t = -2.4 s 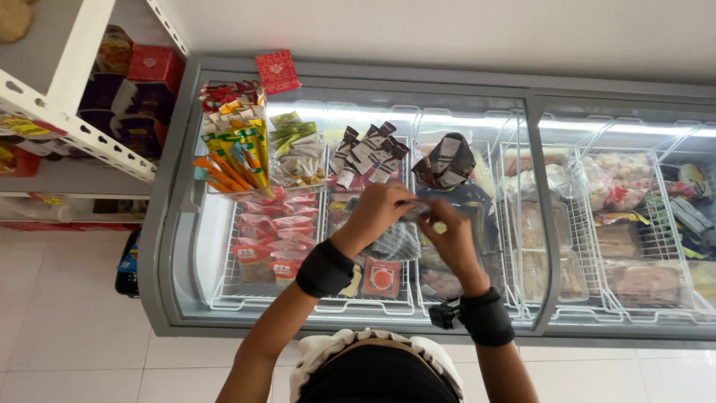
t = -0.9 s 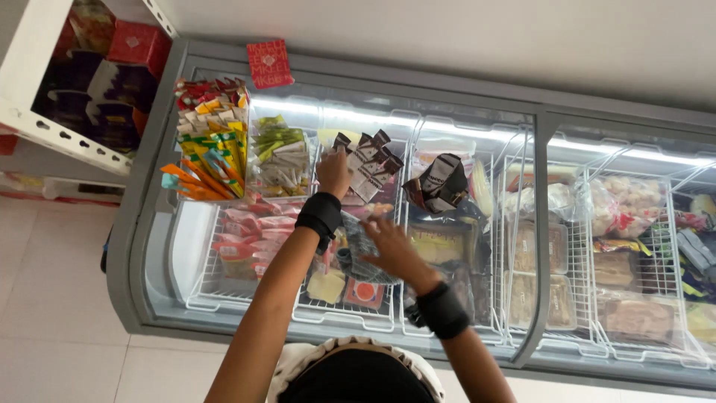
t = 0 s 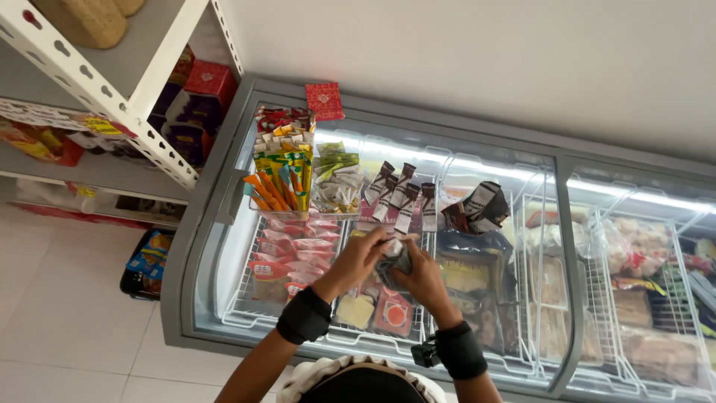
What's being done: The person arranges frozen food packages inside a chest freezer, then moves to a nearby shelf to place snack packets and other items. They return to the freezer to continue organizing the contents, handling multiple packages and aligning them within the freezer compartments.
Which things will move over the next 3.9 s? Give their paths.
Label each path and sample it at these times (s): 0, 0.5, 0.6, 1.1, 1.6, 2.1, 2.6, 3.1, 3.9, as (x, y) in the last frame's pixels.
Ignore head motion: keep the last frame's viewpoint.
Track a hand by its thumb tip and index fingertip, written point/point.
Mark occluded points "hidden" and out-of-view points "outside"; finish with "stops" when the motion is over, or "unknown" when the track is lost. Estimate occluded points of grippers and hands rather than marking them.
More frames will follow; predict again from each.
gray cleaning cloth: (393, 266) (395, 263) (411, 268) (425, 280) (425, 280) (425, 280) (414, 269) (413, 245) (409, 262)
brown and white sachet: (393, 245) (376, 229) (389, 212) (505, 200) (496, 200) hidden hidden hidden hidden
brown and white sachet: hidden hidden hidden hidden hidden hidden (406, 214) (398, 213) (359, 258)
left hand: (389, 245)/(382, 242) (372, 221)/(367, 214) (392, 220)/(387, 212) (505, 198)/(507, 190) (495, 203)/(495, 200) (412, 197)/(410, 196) (397, 231)/(393, 222) (400, 245)/(403, 235) (339, 251)/(338, 249)
right hand: (393, 272)/(401, 241) (398, 277)/(409, 250) (410, 272)/(421, 247) (504, 211)/(514, 193) (493, 210)/(494, 209) (470, 241)/(474, 225) (412, 288)/(406, 253) (405, 264)/(425, 220) (407, 280)/(419, 246)

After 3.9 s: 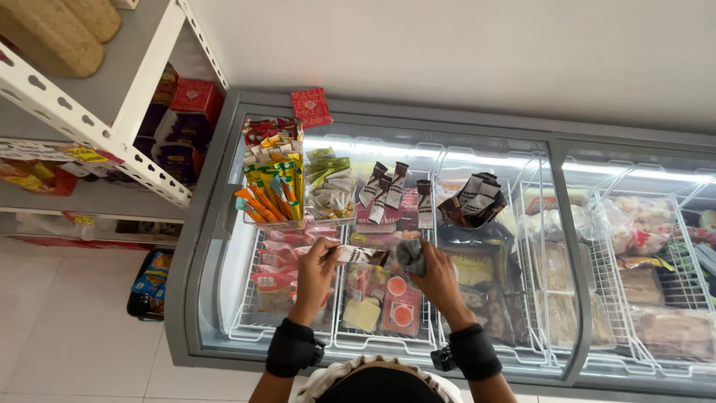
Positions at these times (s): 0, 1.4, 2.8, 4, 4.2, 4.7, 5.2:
gray cleaning cloth: (411, 255) (485, 266) (485, 266) (411, 275) (415, 246) (421, 257) (477, 256)
brown and white sachet: (361, 255) (523, 193) hidden hidden hidden hidden hidden
brown and white sachet: (380, 199) (380, 199) (380, 199) (386, 230) (388, 238) (411, 246) (489, 190)
left hand: (341, 250)/(340, 248) (521, 195)/(524, 182) (461, 192)/(460, 184) (374, 249)/(368, 229) (374, 251)/(374, 241) (403, 246)/(410, 234) (484, 208)/(491, 198)
right hand: (411, 274)/(420, 239) (534, 198)/(533, 192) (504, 203)/(508, 190) (420, 298)/(412, 272) (416, 276)/(417, 239) (427, 270)/(428, 243) (488, 260)/(499, 234)

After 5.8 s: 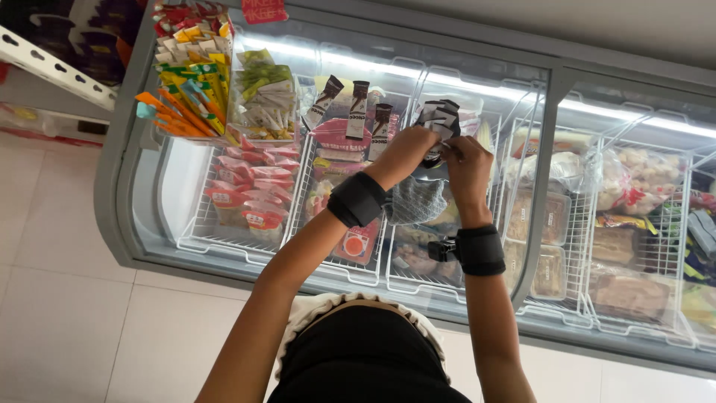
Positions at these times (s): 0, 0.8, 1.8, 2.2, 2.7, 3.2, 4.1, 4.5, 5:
gray cleaning cloth: (418, 200) (401, 194) (388, 215) (384, 220) (343, 198) (401, 206) (425, 215) (425, 215) (408, 203)
dark brown sachet pouch: (437, 131) (435, 130) (435, 130) (435, 130) (435, 130) (435, 130) (454, 137) (449, 135) (444, 134)
brown and white sachet: (380, 129) (380, 129) (389, 122) (384, 142) (328, 182) (357, 174) (483, 136) (454, 153) hidden
left hand: (433, 145)/(432, 146) (388, 161)/(374, 142) (385, 150)/(368, 137) (375, 163)/(357, 157) (326, 197)/(334, 190) (358, 166)/(355, 160) (473, 137)/(480, 128) (445, 157)/(452, 150) (387, 156)/(377, 126)
right hand: (445, 149)/(447, 142) (395, 218)/(403, 188) (376, 240)/(392, 205) (376, 237)/(392, 210) (331, 218)/(345, 179) (393, 228)/(410, 188) (478, 144)/(481, 141) (456, 164)/(458, 155) (406, 227)/(409, 197)

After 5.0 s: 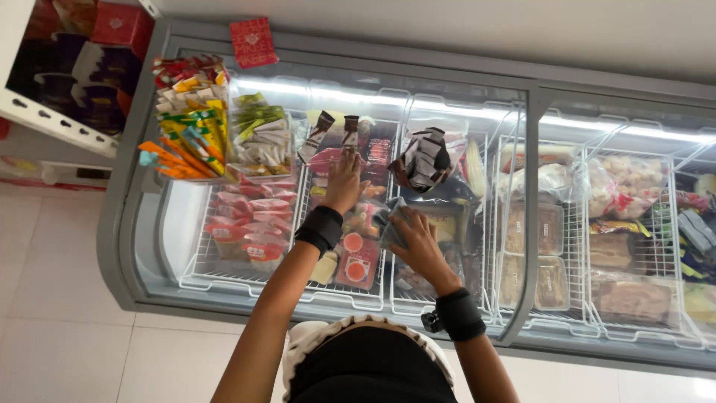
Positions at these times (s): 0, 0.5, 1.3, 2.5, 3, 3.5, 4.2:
gray cleaning cloth: (390, 225) (385, 222) (317, 229) (367, 230) (367, 230) (367, 230) (338, 209)
dark brown sachet pouch: (422, 160) (422, 160) (422, 160) (419, 152) (414, 158) (409, 149) (409, 149)
brown and white sachet: (350, 134) (336, 189) (303, 224) (416, 153) hidden hidden hidden
brown and white sachet: (315, 135) (315, 135) (315, 135) (315, 135) (315, 135) (315, 135) (322, 179)
left hand: (369, 180)/(357, 153) (320, 214)/(323, 205) (299, 232)/(300, 219) (405, 160)/(412, 154) (376, 165)/(381, 144) (324, 183)/(313, 152) (309, 194)/(296, 168)
right hand: (390, 248)/(391, 219) (379, 249)/(381, 218) (313, 250)/(310, 211) (418, 171)/(422, 160) (433, 171)/(431, 169) (419, 211)/(418, 220) (339, 230)/(342, 199)

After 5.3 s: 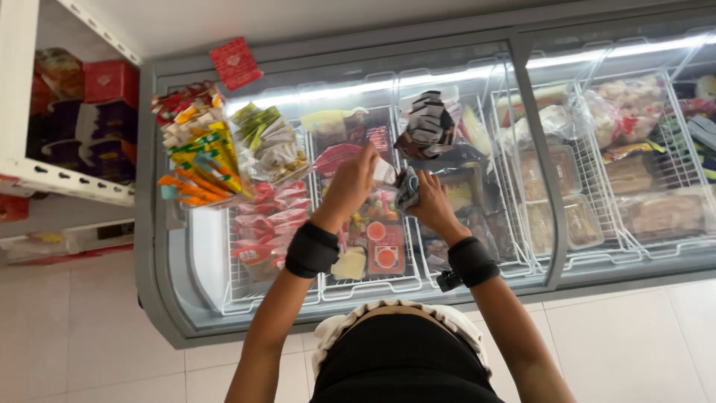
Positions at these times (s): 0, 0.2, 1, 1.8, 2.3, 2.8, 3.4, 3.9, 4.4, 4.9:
gray cleaning cloth: (406, 189) (420, 185) (439, 192) (421, 171) (421, 171) (421, 171) (421, 171) hidden hidden hidden
clear bin of colorful sachets: (199, 147) (199, 147) (199, 147) (205, 157) (220, 184) (269, 226) (297, 259) (244, 289) (124, 356) (34, 374)
brown and white sachet: (386, 172) (417, 137) (443, 95) hidden hidden hidden hidden hidden hidden hidden
left hand: (377, 159)/(374, 156) (392, 118)/(390, 121) (446, 103)/(443, 102) (249, 220)/(225, 203) (278, 244)/(260, 216) (269, 252)/(266, 239) (244, 281)/(252, 280) (208, 317)/(209, 301) (89, 389)/(90, 373) outside
right hand: (408, 208)/(412, 172) (416, 205)/(433, 169) (433, 198)/(438, 175) (385, 217)/(378, 203) (296, 221)/(298, 213) (333, 200)/(339, 198) (339, 222)/(335, 212) (287, 244)/(291, 243) (173, 294)/(186, 293) (102, 312)/(115, 306)

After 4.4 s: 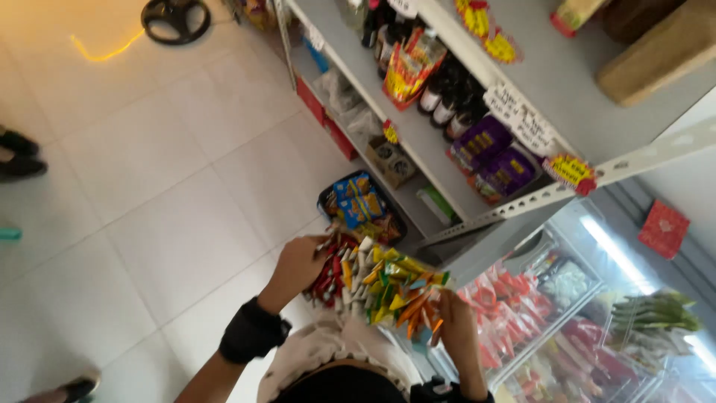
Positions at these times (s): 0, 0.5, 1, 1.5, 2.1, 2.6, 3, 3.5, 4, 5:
clear bin of colorful sachets: (375, 283) (338, 212) (284, 108) outside outside outside outside outside outside hidden
left hand: (324, 253)/(332, 236) (268, 170)/(271, 198) (200, 36)/(216, 81) outside outside outside outside outside outside (670, 242)/(654, 228)
right hand: (443, 294)/(436, 291) (400, 228)/(406, 234) (361, 140)/(361, 150) outside outside outside outside outside outside (693, 336)/(666, 346)

